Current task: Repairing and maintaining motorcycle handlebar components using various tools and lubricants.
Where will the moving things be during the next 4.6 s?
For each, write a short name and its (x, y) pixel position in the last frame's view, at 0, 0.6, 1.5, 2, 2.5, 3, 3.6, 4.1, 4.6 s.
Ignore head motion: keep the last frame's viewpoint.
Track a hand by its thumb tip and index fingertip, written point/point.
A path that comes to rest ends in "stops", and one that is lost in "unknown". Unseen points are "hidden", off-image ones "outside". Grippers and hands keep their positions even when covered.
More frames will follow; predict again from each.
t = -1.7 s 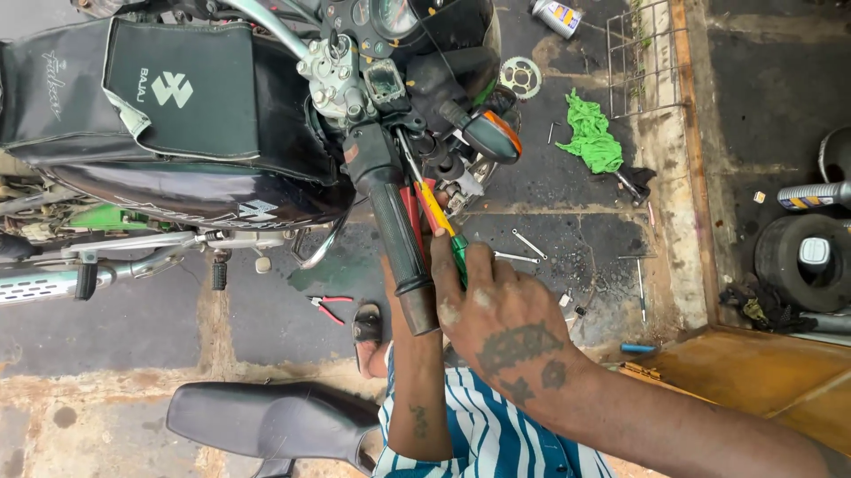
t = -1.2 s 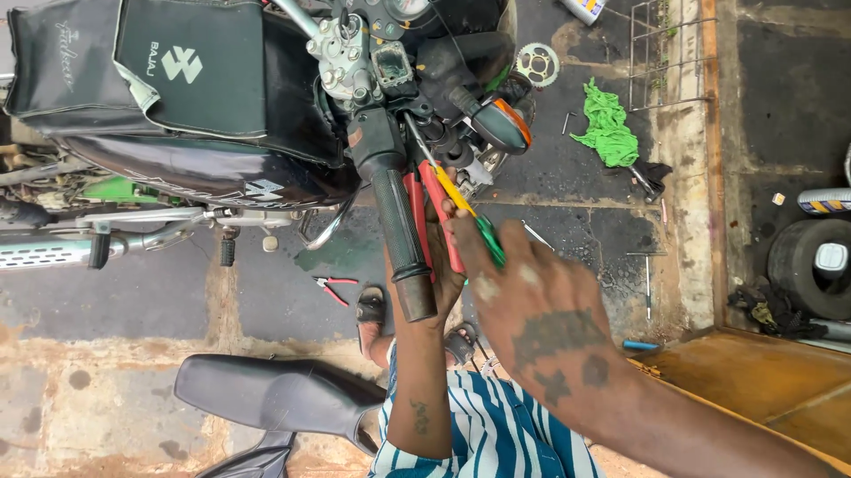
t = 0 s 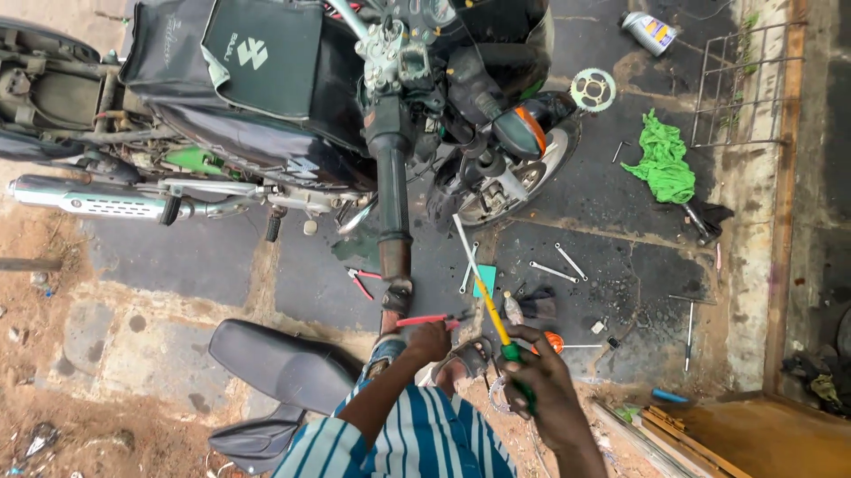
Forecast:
yellow-shaft screwdriver with green handle: (497, 323) (527, 401) (498, 394) (474, 263) (459, 239) (457, 230) (456, 222) (451, 233) (470, 232)
red-handled long-nose pliers: (432, 320) (480, 319) (548, 298) stops
left hand: (449, 334)/(438, 327) (482, 330)/(482, 330) (429, 276)/(436, 281) (437, 210)/(468, 201) (444, 207)/(469, 193) (446, 211)/(461, 207) (443, 206)/(441, 217) (434, 202)/(438, 217) (444, 197)/(448, 216)
right hand: (510, 367)/(510, 334) (510, 427)/(528, 416) (480, 435)/(496, 418) (484, 318)/(488, 285) (461, 300)/(477, 269) (455, 280)/(473, 250) (455, 268)/(474, 239) (452, 276)/(467, 245) (470, 268)/(483, 243)

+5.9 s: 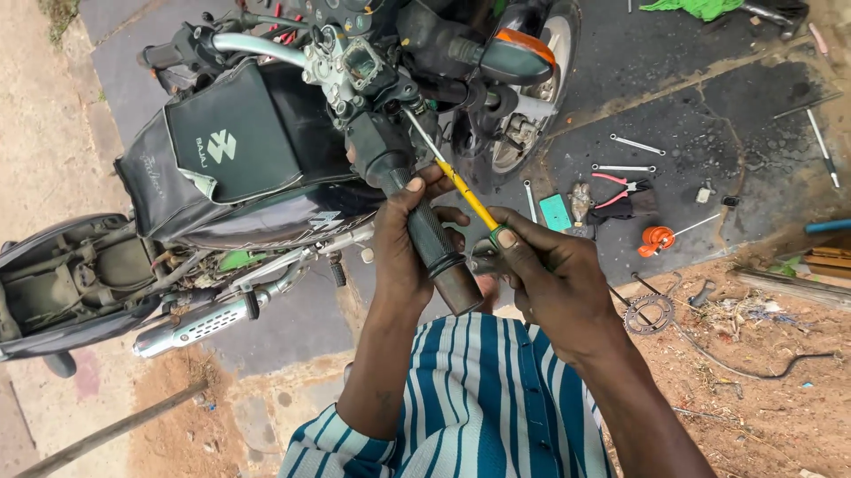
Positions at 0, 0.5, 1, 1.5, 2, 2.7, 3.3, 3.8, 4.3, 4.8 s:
yellow-shaft screwdriver with green handle: (471, 200) (462, 205) (463, 200) (459, 206) (458, 200) (470, 196) (475, 198) (462, 211) (461, 210) (443, 200)
left hand: (412, 184)/(439, 172) (413, 191)/(439, 174) (409, 189)/(441, 171) (334, 134)/(317, 116) (354, 102)/(362, 83) (360, 113)/(357, 92) (383, 118)/(359, 94) (363, 155)/(340, 142) (476, 240)/(477, 255) (453, 312)/(401, 292)
right hand: (504, 240)/(490, 215) (481, 250)/(480, 220) (491, 246)/(490, 210) (482, 252)/(482, 216) (493, 234)/(486, 205) (501, 238)/(495, 212) (504, 228)/(496, 200) (488, 250)/(477, 219) (490, 243)/(476, 221) (469, 232)/(453, 210)

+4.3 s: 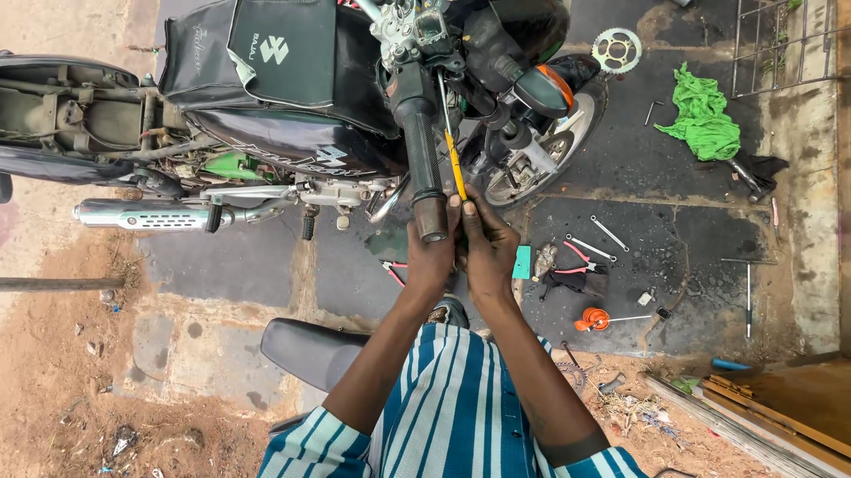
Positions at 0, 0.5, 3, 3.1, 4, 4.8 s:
yellow-shaft screwdriver with green handle: (456, 170) (447, 147) hidden hidden (415, 170) (412, 163)
red-handled long-nose pliers: (581, 262) (581, 262) (541, 306) (539, 308) (527, 224) (514, 155)
left hand: (456, 203)/(451, 223) (412, 231)/(380, 189) unknown
right hand: (467, 207)/(464, 187) (455, 181)/(451, 161) (541, 299)/(540, 310) (543, 309)/(540, 312) (505, 257)/(500, 240) (493, 176)/(480, 179)

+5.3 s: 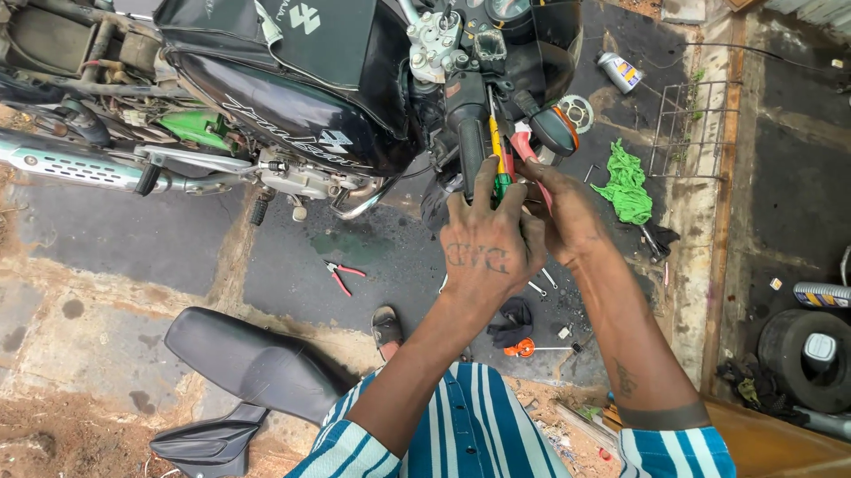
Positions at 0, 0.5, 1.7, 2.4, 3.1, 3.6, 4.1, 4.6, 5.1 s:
yellow-shaft screwdriver with green handle: (497, 146) (497, 147) (500, 151) (512, 152) (522, 151) (513, 158) stops
red-handled long-nose pliers: (521, 149) (510, 146) (507, 141) (510, 142) (512, 145) (514, 151) (513, 151) (556, 200) (547, 203)
left hand: (526, 222)/(518, 193) (525, 227)/(520, 194) (520, 226)/(517, 192) (533, 226)/(529, 194) (528, 221)/(536, 189) (518, 226)/(525, 195) stops
right hand: (535, 162)/(513, 164) (520, 155)/(499, 156) (515, 132)/(493, 146) (519, 137)/(497, 152) (516, 143)/(493, 160) (511, 147)/(502, 174) (511, 162)/(503, 174) (573, 223)/(552, 208) (552, 215)/(524, 217)

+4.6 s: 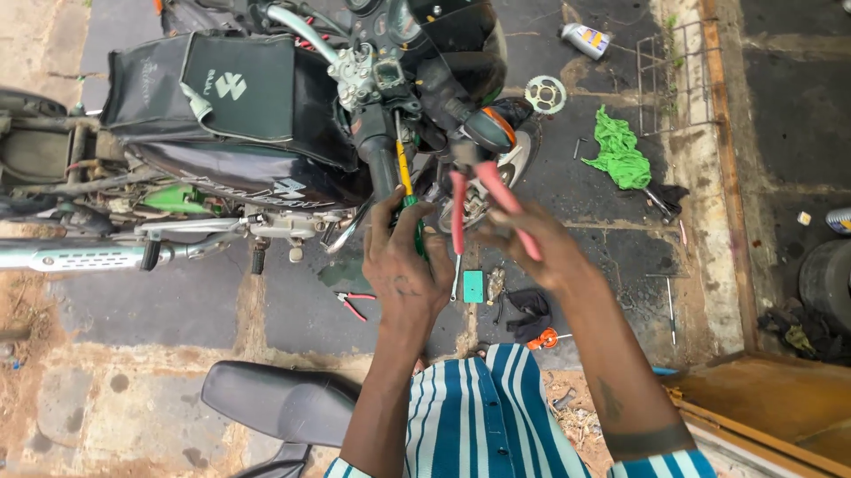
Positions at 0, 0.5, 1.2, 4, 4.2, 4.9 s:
yellow-shaft screwdriver with green handle: (404, 173) (408, 169) (411, 186) hidden (406, 271) (350, 257)
red-handled long-nose pliers: (479, 193) (475, 197) hidden (461, 356) (494, 373) (403, 236)
right hand: (495, 214)/(481, 201) (479, 208)/(459, 214) (495, 135)/(477, 151) (469, 363)/(452, 365) (515, 377)/(480, 385) (419, 235)/(400, 239)

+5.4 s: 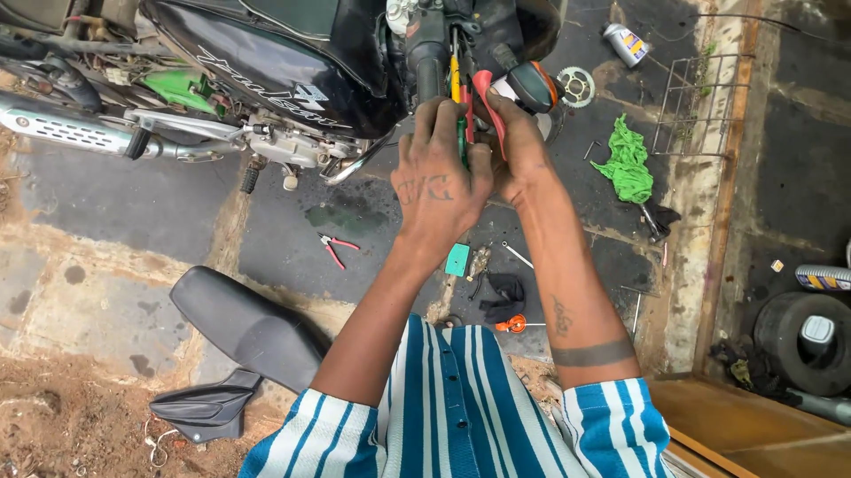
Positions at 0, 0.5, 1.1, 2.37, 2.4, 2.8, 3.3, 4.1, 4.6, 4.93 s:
red-handled long-nose pliers: (477, 93) (473, 89) (466, 78) (468, 80) (468, 80) (468, 77) (476, 75) (474, 74) (496, 138) (513, 211)
left hand: (479, 147)/(459, 111) (470, 149)/(457, 111) (465, 155)/(455, 111) (481, 146)/(465, 111) (478, 145)/(465, 112) (469, 147)/(464, 117) (470, 148)/(461, 134) (478, 146)/(462, 126) (471, 153)/(463, 116) (468, 131)/(437, 91)
right hand: (494, 89)/(470, 97) (489, 78)/(463, 88) (478, 65)/(459, 80) (471, 66)/(451, 106) (472, 67)/(452, 106) (480, 64)/(455, 103) (464, 81)/(469, 112) (470, 110)/(473, 118) (493, 160)/(481, 163) (507, 228)/(496, 230)

